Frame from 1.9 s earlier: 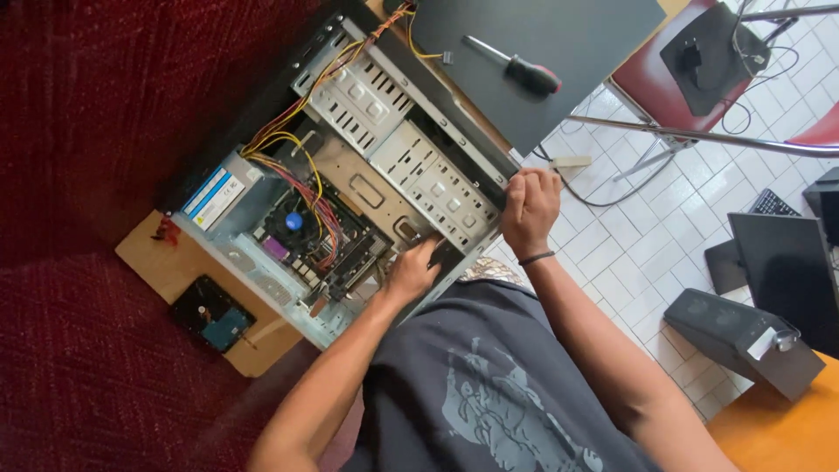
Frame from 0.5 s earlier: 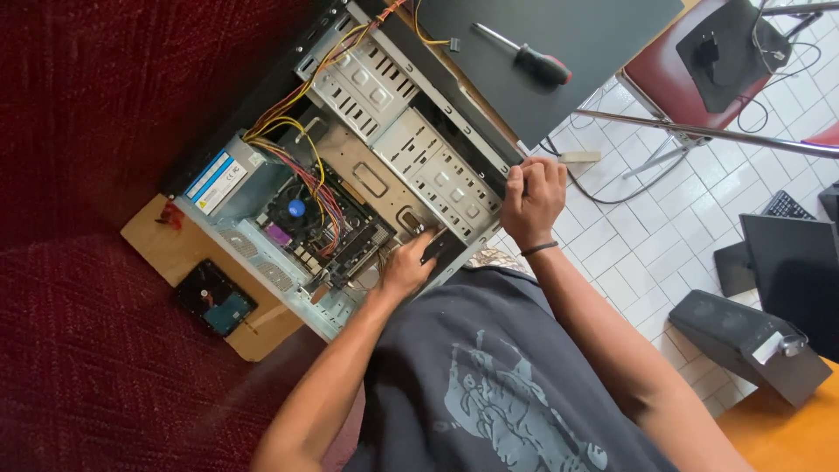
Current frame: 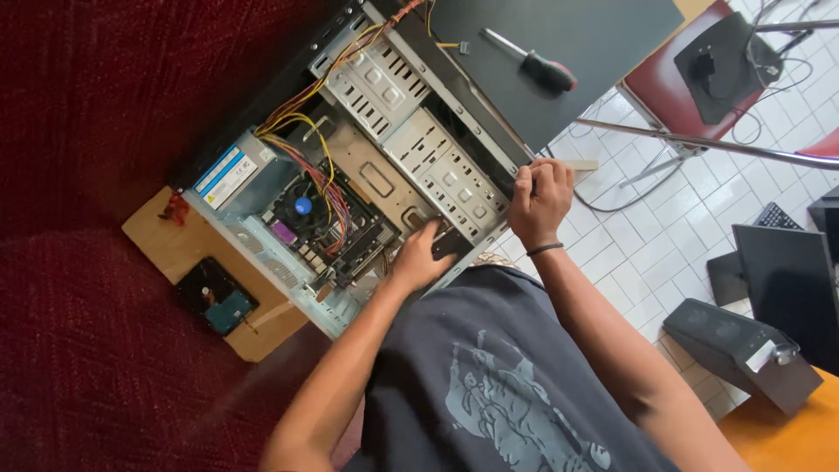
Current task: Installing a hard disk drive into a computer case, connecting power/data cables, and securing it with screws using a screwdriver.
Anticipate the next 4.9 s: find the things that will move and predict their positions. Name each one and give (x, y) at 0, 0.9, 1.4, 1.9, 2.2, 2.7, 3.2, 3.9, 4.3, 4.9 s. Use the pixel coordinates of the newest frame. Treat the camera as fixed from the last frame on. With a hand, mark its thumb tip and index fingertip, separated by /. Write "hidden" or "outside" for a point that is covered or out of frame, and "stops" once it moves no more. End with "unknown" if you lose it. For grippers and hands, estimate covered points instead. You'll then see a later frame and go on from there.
left hand: (447, 256)/(444, 231) (454, 250)/(453, 229) (455, 246)/(455, 229) (464, 242)/(457, 237) (452, 249)/(452, 225) (452, 250)/(451, 227) (451, 252)/(452, 228) (451, 251)/(449, 226) stops

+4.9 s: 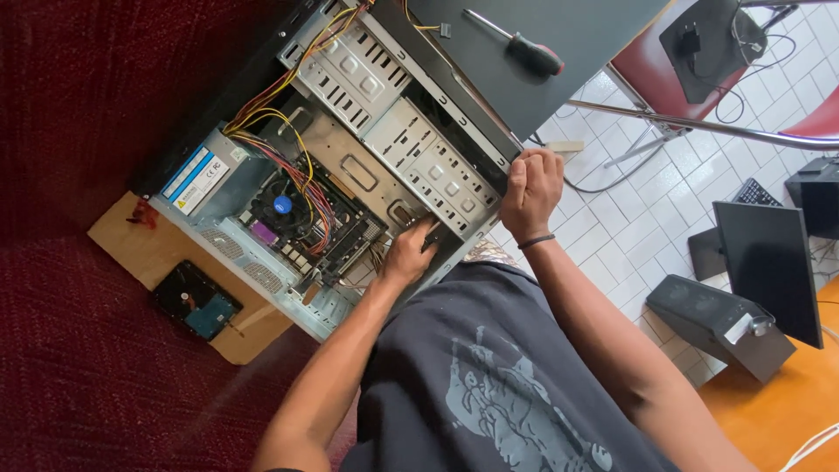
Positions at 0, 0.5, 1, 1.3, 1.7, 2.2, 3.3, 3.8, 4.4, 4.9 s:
left hand: (434, 246)/(434, 220) (437, 244)/(437, 219) (449, 236)/(441, 237) (448, 237)/(437, 237) (448, 236)/(437, 238) (445, 238)/(436, 236) (450, 234)/(439, 235) (453, 236)/(441, 234) stops

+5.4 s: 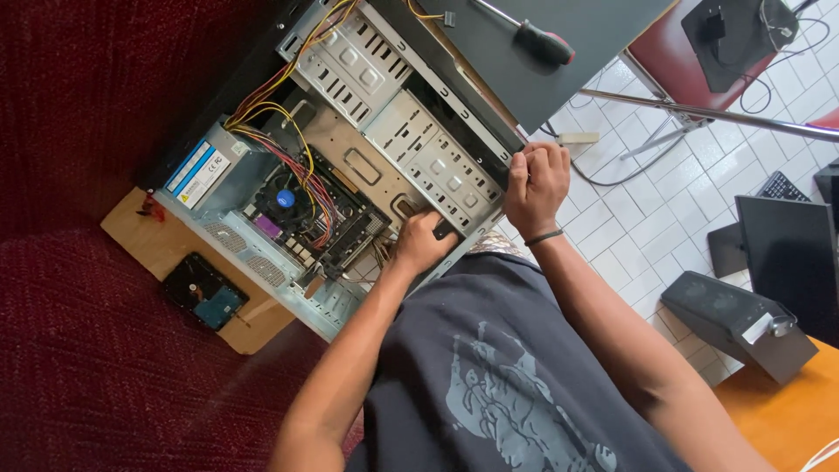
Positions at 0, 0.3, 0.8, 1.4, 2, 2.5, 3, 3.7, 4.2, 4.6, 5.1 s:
left hand: (458, 234)/(446, 227) (456, 231)/(446, 229) (456, 232)/(446, 230) (449, 238)/(446, 227) stops

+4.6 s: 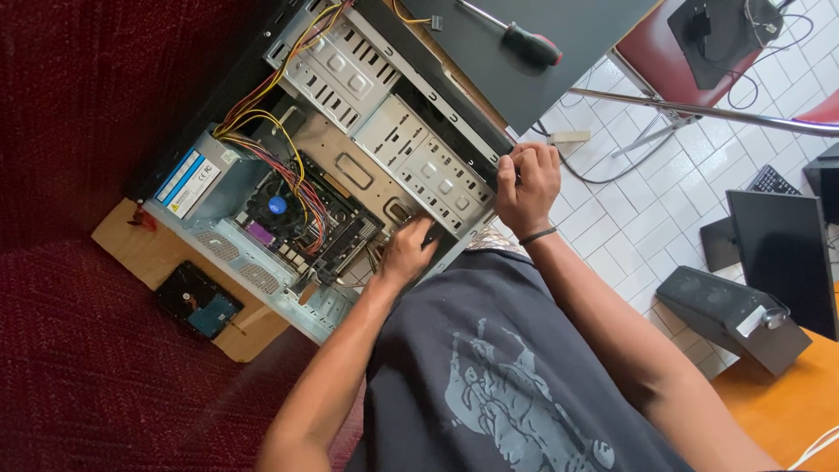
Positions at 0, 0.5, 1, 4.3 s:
screwdriver with black and red handle: (513, 34) (513, 34) (513, 34) outside
left hand: (435, 241)/(434, 222) (436, 241)/(436, 221) (445, 241)/(440, 221) (506, 40)/(513, 39)
right hand: (508, 158)/(510, 174) (507, 157)/(512, 174) (506, 155)/(513, 174) outside

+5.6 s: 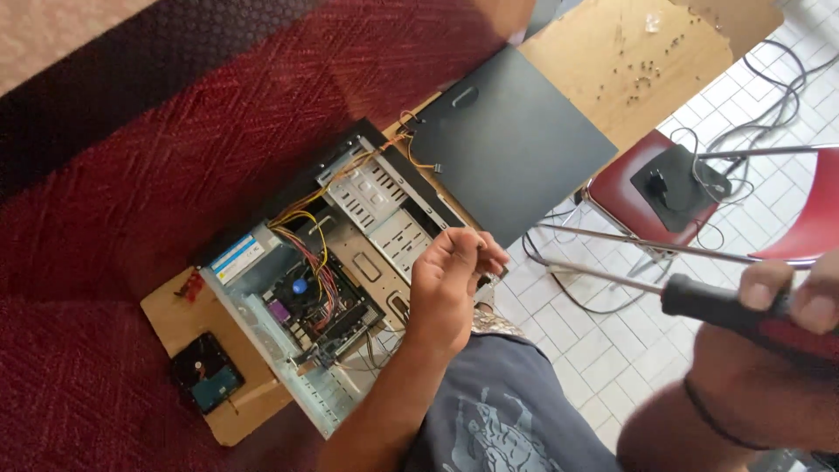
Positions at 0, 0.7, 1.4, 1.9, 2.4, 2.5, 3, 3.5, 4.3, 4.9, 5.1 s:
screwdriver with black and red handle: (701, 302) (644, 295) (576, 188) (612, 135) (594, 106) (593, 107) (679, 109) (632, 159) (732, 216) (723, 230) (682, 227)
small screw: hidden hidden hidden hidden hidden hidden (665, 78) (618, 107) (537, 215) (540, 216) (523, 208)
left hand: (471, 237)/(485, 249) (457, 228)/(470, 243) (533, 187)/(538, 204) (509, 184)/(510, 191) (470, 197)/(470, 207) (476, 194)/(475, 204) (643, 69)/(642, 69) (635, 99)/(632, 86) (549, 216)/(537, 206) (549, 220)/(540, 208) (532, 219)/(520, 204)
right hand: (785, 291)/(798, 311) (800, 320)/(717, 327) (553, 184)/(555, 183) (604, 131)/(602, 138) (588, 102)/(586, 109) (590, 103)/(587, 110) (672, 64)/(662, 82) (612, 108)/(613, 136) outside outside outside/(800, 211)

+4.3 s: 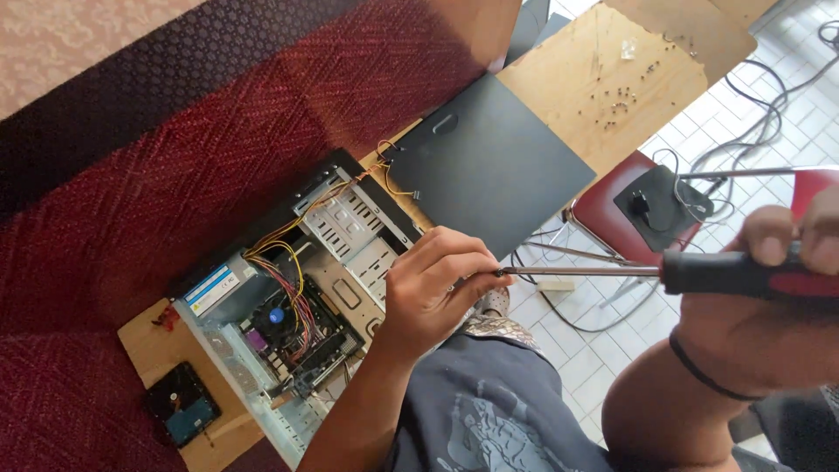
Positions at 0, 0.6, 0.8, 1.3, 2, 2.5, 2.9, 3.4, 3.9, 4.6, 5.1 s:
screwdriver with black and red handle: (695, 273) (684, 290) (641, 290) (549, 271) (544, 274) (580, 262) (571, 259) (555, 253) (550, 252) (514, 279) (482, 293)
small screw: (499, 271) (502, 273) (484, 265) (427, 280) (432, 298) (472, 275) (468, 273) (460, 270) (457, 272) (448, 301) (437, 307)
left hand: (508, 277)/(495, 268) (510, 278)/(500, 267) (495, 274)/(483, 259) (441, 281)/(431, 275) (425, 321)/(413, 281) (413, 367)/(398, 362) (410, 366)/(396, 373) (410, 365)/(399, 371) stops
right hand: outside outside/(828, 302) (804, 354)/(756, 277) (636, 259)/(625, 246) (618, 251)/(601, 245) (654, 244)/(640, 240) (643, 241)/(631, 239) (623, 230)/(609, 231) (617, 228)/(604, 229) (551, 254)/(554, 256) (501, 282)/(510, 273)

